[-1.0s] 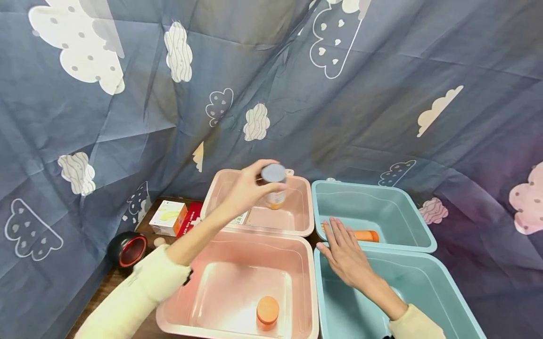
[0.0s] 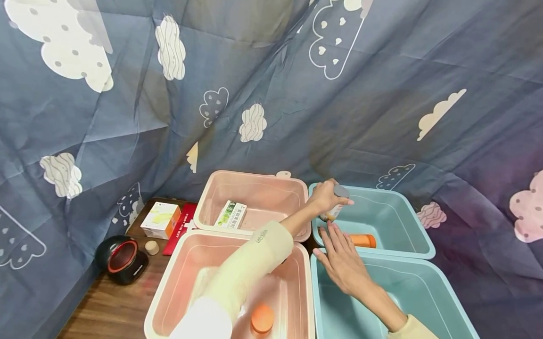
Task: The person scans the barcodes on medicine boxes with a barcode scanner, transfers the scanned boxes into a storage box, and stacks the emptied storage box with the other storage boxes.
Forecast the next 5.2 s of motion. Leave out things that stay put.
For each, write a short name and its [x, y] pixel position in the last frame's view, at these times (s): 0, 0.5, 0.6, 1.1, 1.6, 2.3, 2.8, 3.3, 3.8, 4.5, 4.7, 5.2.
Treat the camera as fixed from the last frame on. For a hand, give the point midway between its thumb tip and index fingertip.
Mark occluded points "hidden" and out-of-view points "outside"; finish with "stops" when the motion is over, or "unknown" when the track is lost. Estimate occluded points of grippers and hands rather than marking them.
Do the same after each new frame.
white medicine bottle with gray cap: [336, 202] [340, 212] [341, 214] [347, 227] stops
orange medicine bottle with orange cap: [262, 322] [262, 322] [262, 322] [262, 322] [262, 322] [263, 322] [262, 311] [224, 272] [135, 258] [137, 256] [135, 257] [141, 242]
left hand: [353, 192] [350, 213] [349, 212] [339, 193] [291, 260] [277, 320] [271, 310] [237, 261] [144, 246] [144, 248] [145, 248] [152, 229]

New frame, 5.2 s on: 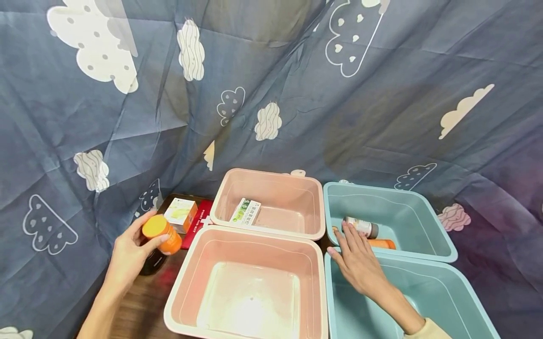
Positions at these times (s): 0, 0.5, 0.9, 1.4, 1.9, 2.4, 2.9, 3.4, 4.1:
orange medicine bottle with orange cap: [162, 234] [247, 178] [328, 178] [356, 202] [352, 213] [363, 237] stops
left hand: [171, 223] [260, 167] [345, 166] [375, 196] [365, 212] [362, 194] [288, 149] [215, 219] [205, 265]
right hand: [340, 239] [343, 238] [343, 238] [342, 240] [342, 240] [341, 240] [342, 239] [341, 249] [323, 293]

